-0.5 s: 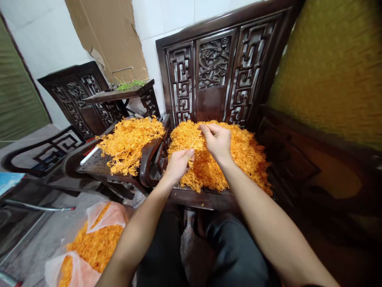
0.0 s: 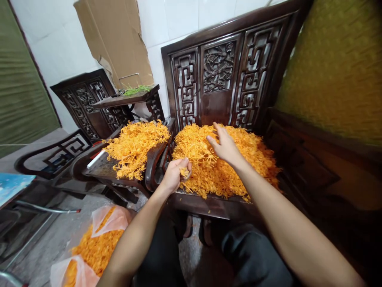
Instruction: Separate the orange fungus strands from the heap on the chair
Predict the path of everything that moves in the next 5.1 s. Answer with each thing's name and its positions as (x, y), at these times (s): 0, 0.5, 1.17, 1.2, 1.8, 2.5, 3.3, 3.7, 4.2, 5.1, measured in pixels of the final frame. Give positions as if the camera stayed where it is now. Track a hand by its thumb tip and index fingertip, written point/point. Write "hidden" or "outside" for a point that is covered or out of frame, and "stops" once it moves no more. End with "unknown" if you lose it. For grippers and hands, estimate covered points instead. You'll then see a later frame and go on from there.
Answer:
orange branching fungus strand bunch: (191, 162) (194, 163) (190, 170) (189, 169) (192, 165) (190, 172) (179, 172) (189, 162) (190, 167) (191, 169)
left hand: (188, 157)/(188, 170) (193, 164)/(190, 177) (193, 163)/(189, 175) (192, 162)/(188, 174) (193, 154)/(192, 166) (193, 159)/(189, 172) (186, 160)/(180, 172) (187, 159)/(189, 172) (190, 164)/(187, 178) (190, 159)/(189, 174)
right hand: (206, 137)/(211, 125) (196, 157)/(192, 153) (216, 132)/(214, 131) (218, 132)/(215, 131) (210, 140)/(208, 127) (233, 132)/(237, 130) (225, 134)/(224, 134) (197, 147)/(195, 147) (199, 152)/(205, 152) (192, 159)/(195, 157)

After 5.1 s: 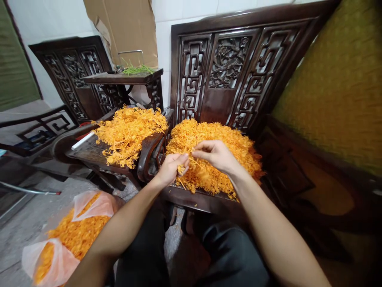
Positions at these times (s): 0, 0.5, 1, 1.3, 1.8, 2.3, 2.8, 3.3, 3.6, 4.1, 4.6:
orange branching fungus strand bunch: (189, 162) (182, 156) (185, 158) (175, 161) (179, 152) (167, 165) (198, 157) (197, 176) (192, 165) (181, 147) (176, 147)
left hand: (189, 152)/(185, 166) (179, 146)/(178, 159) (190, 151)/(182, 163) (178, 147)/(173, 161) (176, 140)/(175, 156) (176, 147)/(170, 164) (194, 163)/(194, 174) (198, 177)/(190, 185) (195, 159)/(192, 170) (186, 144)/(186, 153) (179, 144)/(181, 152)
right hand: (192, 151)/(194, 151) (203, 140)/(201, 127) (200, 146)/(191, 146) (224, 134)/(223, 124) (191, 159)/(183, 136) (216, 136)/(215, 139) (213, 142)/(207, 130) (190, 169)/(190, 169) (260, 119)/(261, 117) (186, 160)/(185, 152) (206, 150)/(204, 150)

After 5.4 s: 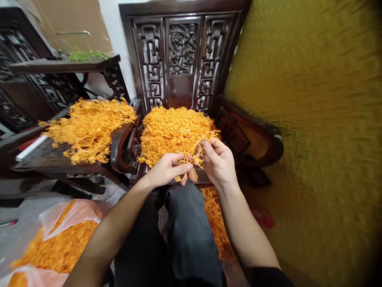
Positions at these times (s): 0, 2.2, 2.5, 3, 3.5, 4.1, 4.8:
orange branching fungus strand bunch: hidden hidden (111, 107) (127, 93) (171, 56) (163, 144) (161, 139)
left hand: (195, 166)/(195, 171) (112, 124)/(92, 114) (112, 129)/(101, 123) (113, 130)/(101, 124) (80, 76)/(95, 81) (153, 133)/(159, 127) (144, 118)/(165, 131)
right hand: (204, 143)/(204, 146) (132, 113)/(129, 108) (117, 101)/(115, 101) unknown

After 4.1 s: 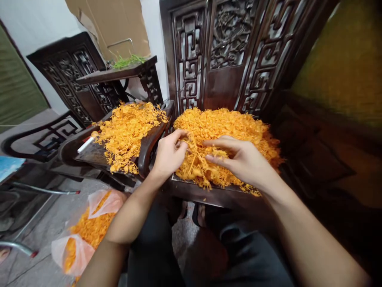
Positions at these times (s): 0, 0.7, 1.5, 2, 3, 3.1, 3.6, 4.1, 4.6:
orange branching fungus strand bunch: (194, 158) (193, 153) (212, 187) (218, 204) (217, 173) (214, 172) (215, 172) (218, 168) (220, 179)
left hand: (183, 144)/(191, 137) (174, 127)/(199, 142) (186, 186)/(207, 186) (197, 211)/(228, 204) (207, 188)/(198, 184) (206, 177)/(198, 177) (190, 166)/(186, 168) (209, 164)/(204, 165) (213, 171)/(209, 173)
right hand: (206, 156)/(202, 143) (223, 162)/(215, 159) (244, 162)/(224, 186) (224, 198)/(232, 197) (240, 172)/(233, 172) (238, 174)/(234, 172) (240, 179)/(239, 172) (215, 161)/(215, 175) (209, 163)/(204, 164)

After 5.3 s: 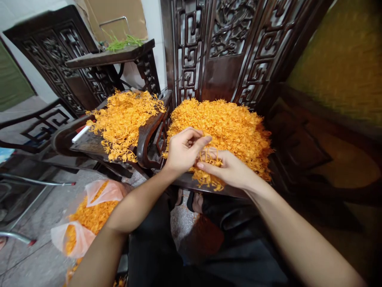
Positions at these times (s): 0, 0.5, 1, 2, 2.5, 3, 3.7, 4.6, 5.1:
orange branching fungus strand bunch: (209, 165) (206, 168) (232, 181) (202, 155) (196, 149) (195, 150) (195, 146) stops
left hand: (212, 135)/(202, 142) (195, 130)/(193, 135) (210, 160)/(222, 152) (201, 150)/(199, 160) (184, 142)/(175, 152) (188, 145)/(185, 154) (187, 139)/(187, 148) (185, 146)/(185, 154) (185, 142)/(182, 151)
right hand: (197, 164)/(203, 170) (195, 160)/(193, 161) (215, 167)/(213, 171) (205, 154)/(199, 147) (224, 117)/(225, 115) (196, 127)/(195, 128) (212, 110)/(204, 105) (213, 104)/(212, 112) (222, 106)/(221, 101)

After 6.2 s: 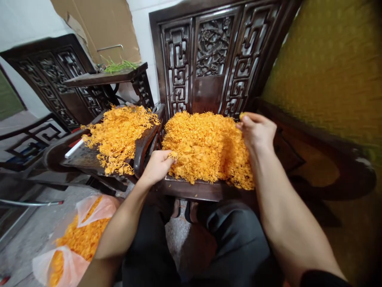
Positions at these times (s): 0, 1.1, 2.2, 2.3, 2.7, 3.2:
orange branching fungus strand bunch: (185, 162) (190, 159) (189, 164) (188, 165) (193, 156) (181, 142)
left hand: (177, 156)/(174, 164) (182, 157)/(182, 164) (182, 160)/(177, 166) (182, 160)/(177, 167) (189, 143)/(183, 155) (173, 134)/(175, 144)
right hand: (235, 117)/(235, 116) (200, 131)/(195, 124) (185, 160)/(178, 149) (183, 163)/(176, 158) (210, 126)/(213, 125) (205, 133)/(211, 128)

